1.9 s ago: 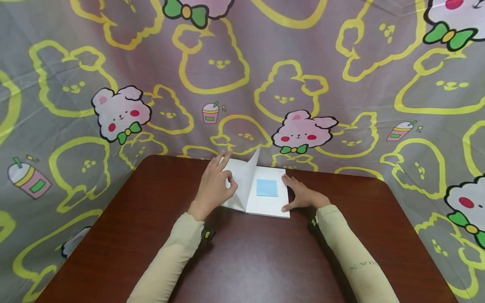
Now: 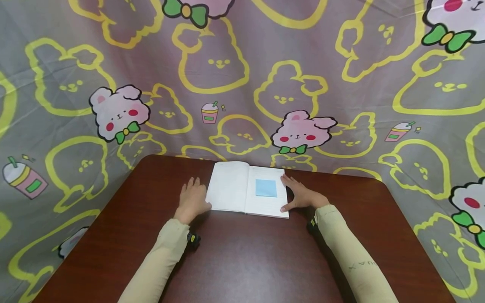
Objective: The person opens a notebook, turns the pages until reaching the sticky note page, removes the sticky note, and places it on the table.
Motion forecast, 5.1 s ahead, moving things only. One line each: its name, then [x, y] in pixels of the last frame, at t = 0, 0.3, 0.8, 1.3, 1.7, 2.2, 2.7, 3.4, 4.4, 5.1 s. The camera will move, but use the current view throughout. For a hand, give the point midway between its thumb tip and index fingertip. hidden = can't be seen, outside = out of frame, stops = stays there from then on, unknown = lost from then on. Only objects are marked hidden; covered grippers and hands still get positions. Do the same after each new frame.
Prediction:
blue sticky note: [266, 188] [266, 188] [266, 188] [266, 188] [266, 188] [266, 188] [266, 188] [265, 186] [263, 185] [283, 171]
left hand: [206, 202] [221, 190] [242, 185] unknown

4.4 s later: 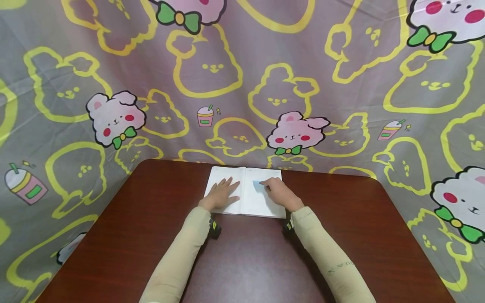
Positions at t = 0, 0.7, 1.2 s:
blue sticky note: [260, 186] [278, 171] [291, 179]
right hand: [262, 186] [280, 171] [294, 180]

